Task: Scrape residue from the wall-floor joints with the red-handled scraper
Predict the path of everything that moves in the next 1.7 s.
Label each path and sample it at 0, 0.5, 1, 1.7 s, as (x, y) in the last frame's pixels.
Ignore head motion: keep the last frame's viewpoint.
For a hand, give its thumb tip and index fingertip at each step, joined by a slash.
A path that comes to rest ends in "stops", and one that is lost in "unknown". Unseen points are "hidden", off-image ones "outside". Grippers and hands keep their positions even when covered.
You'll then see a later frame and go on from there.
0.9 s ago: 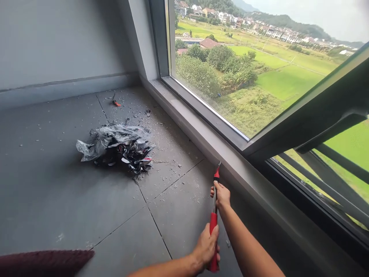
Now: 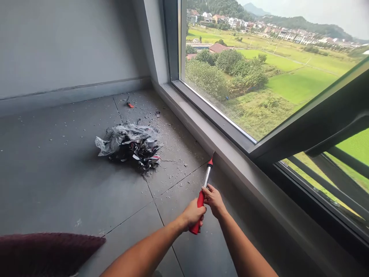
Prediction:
red-handled scraper: (203, 192) (202, 184) (197, 171) (188, 155)
left hand: (211, 211)/(209, 208) (212, 198)/(209, 198) (205, 185)/(204, 185) (194, 165)/(195, 166)
right hand: (203, 187)/(205, 189) (201, 182)/(202, 187) (195, 170)/(197, 174) (186, 157)/(187, 159)

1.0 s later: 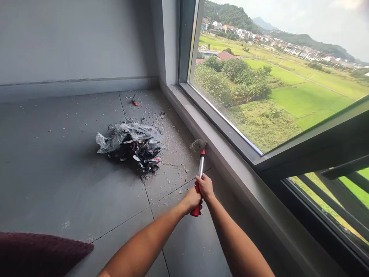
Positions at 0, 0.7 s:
red-handled scraper: (199, 178) (191, 160)
left hand: (207, 194)/(206, 194) (197, 172)/(197, 173)
right hand: (198, 178)/(199, 181) (188, 162)/(189, 164)

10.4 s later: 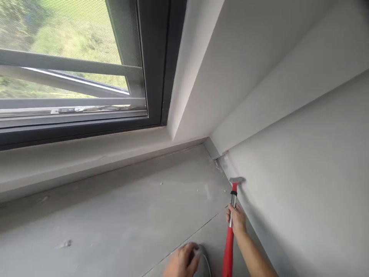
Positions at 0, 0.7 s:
red-handled scraper: (231, 226) (229, 216)
left hand: (196, 257)/(199, 251) (234, 268)/(231, 258)

